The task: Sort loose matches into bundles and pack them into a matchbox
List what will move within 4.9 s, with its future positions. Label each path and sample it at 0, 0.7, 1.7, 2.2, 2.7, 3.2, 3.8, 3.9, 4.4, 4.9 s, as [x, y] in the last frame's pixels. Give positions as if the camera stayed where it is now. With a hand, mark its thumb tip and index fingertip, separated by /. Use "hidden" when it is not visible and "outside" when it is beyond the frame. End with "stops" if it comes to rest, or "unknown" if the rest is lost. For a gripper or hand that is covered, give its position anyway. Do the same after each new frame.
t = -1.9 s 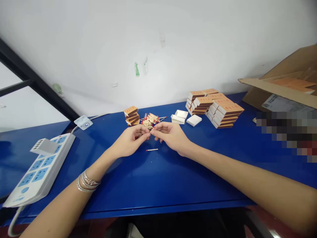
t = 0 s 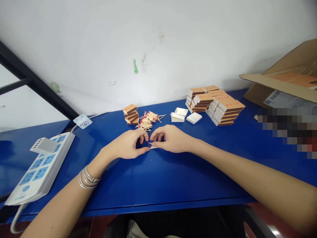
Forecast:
red-tipped match: hidden hidden [141, 133] [148, 137] [150, 140] [150, 143] hidden hidden hidden hidden
red-tipped match: hidden hidden hidden hidden hidden [140, 136] [142, 136] [144, 133] [151, 129] [148, 144]
left hand: [148, 150]/[148, 143] [151, 148]/[149, 146] [139, 137]/[138, 136] [144, 141]/[144, 141] [148, 142]/[149, 143] [135, 137]/[135, 135] [141, 135]/[140, 137] [142, 133]/[142, 135] [153, 131]/[151, 130] [147, 136]/[145, 136]
right hand: [154, 145]/[151, 144] [159, 146]/[155, 144] [157, 146]/[155, 144] [156, 139]/[155, 140] [156, 137]/[155, 139] [149, 137]/[149, 138] [156, 143]/[156, 142] [155, 140]/[155, 140] [150, 132]/[151, 132] [154, 144]/[151, 146]

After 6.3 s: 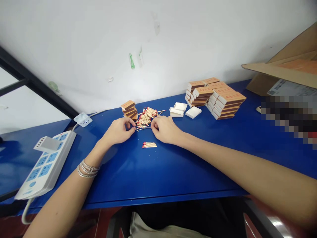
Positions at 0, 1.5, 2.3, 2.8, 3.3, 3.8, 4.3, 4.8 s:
red-tipped match: [137, 130] [141, 132] [141, 129] [150, 133] [149, 142] hidden hidden hidden
red-tipped match: hidden hidden hidden hidden [140, 126] [149, 132] [149, 140] hidden
left hand: [134, 129]/[135, 127] [139, 131]/[139, 133] [141, 130]/[143, 126] [149, 132]/[150, 127] [137, 127]/[138, 127] [143, 132]/[148, 130] [143, 127]/[145, 128] [148, 129]/[150, 129]
right hand: [155, 127]/[153, 129] [156, 142]/[156, 144] [153, 141]/[155, 142] [155, 133]/[154, 135] [157, 138]/[156, 139] [155, 132]/[154, 133] [153, 135]/[153, 136] [155, 129]/[154, 131]

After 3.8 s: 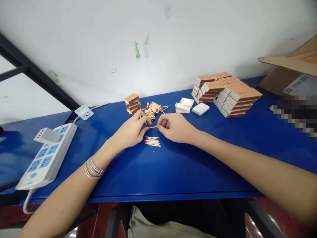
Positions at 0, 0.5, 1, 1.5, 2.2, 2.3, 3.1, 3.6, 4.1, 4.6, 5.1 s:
red-tipped match: [153, 127] [153, 136] hidden hidden hidden hidden hidden hidden hidden hidden hidden
red-tipped match: hidden hidden [154, 124] [152, 136] hidden hidden hidden hidden hidden hidden hidden
red-tipped match: hidden hidden hidden [146, 126] [153, 124] [157, 127] hidden hidden hidden hidden hidden
red-tipped match: hidden hidden hidden hidden hidden hidden hidden hidden [147, 125] [154, 128] [153, 135]
left hand: [147, 127]/[151, 125] [146, 122]/[148, 123] [151, 125]/[153, 124] [142, 126]/[141, 125] [151, 127]/[149, 126] [144, 126]/[141, 125] [140, 125]/[139, 127] [150, 124]/[148, 125] [153, 119]/[150, 121] [156, 130]/[155, 131] [139, 126]/[139, 125]
right hand: [159, 128]/[158, 129] [157, 130]/[157, 132] [159, 124]/[158, 127] [159, 137]/[158, 139] [154, 123]/[155, 124] [154, 125]/[156, 124] [157, 131]/[151, 131] [154, 127]/[153, 125] [156, 125]/[156, 125] [157, 128]/[155, 130] [159, 130]/[153, 130]

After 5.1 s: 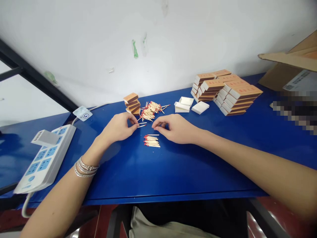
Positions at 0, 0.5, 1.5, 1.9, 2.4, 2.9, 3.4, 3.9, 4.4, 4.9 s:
red-tipped match: [142, 126] [150, 125] [153, 133] [151, 137] hidden hidden hidden hidden hidden hidden
red-tipped match: hidden hidden hidden hidden hidden [138, 117] [146, 127] [152, 138] stops
left hand: [138, 126]/[138, 126] [152, 123]/[150, 124] [148, 133]/[149, 135] [155, 139]/[154, 137] [140, 124]/[140, 123] [137, 119]/[136, 121] [143, 127]/[143, 129] [141, 126]/[139, 128] [142, 122]/[140, 122] [149, 117]/[148, 118]

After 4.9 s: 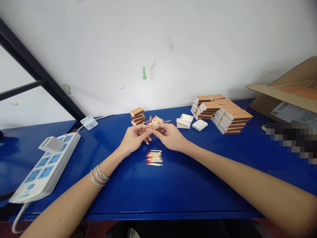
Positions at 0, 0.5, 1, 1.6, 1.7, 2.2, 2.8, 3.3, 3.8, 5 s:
left hand: [154, 131]/[153, 131] [155, 132]/[153, 132] [151, 130]/[149, 131] [155, 133]/[153, 132] [155, 133]/[153, 133] [152, 132]/[149, 131] [156, 136]/[154, 134] [152, 133]/[149, 131] [156, 136]/[153, 133] [147, 132]/[147, 132]
right hand: [152, 132]/[151, 135] [154, 132]/[152, 135] [156, 132]/[155, 135] [157, 135]/[157, 135] [157, 135]/[156, 137] [157, 140]/[157, 141] [157, 135]/[157, 136] [159, 149]/[160, 151] [157, 138]/[156, 138] [163, 131]/[161, 133]

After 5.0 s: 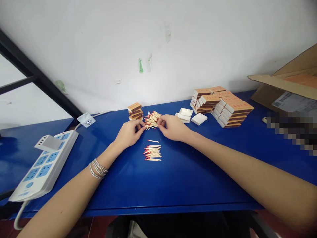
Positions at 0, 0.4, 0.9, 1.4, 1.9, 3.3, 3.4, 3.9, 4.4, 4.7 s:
red-tipped match: hidden hidden hidden hidden hidden [153, 131] [153, 131] [152, 136] [153, 141] [153, 141]
left hand: [145, 128]/[145, 128] [145, 129]/[146, 129] [149, 131]/[150, 131] [147, 131]/[147, 132] [149, 132]/[149, 132] [147, 135]/[150, 133] [147, 135]/[150, 133] [146, 133]/[147, 131] stops
right hand: [161, 126]/[159, 128] [158, 137]/[157, 139] [154, 129]/[153, 130] [153, 141]/[152, 141] [157, 130]/[157, 131] [157, 136]/[157, 137] [156, 133]/[156, 134] [158, 136]/[159, 138] [159, 129]/[158, 131] [160, 127]/[159, 129]

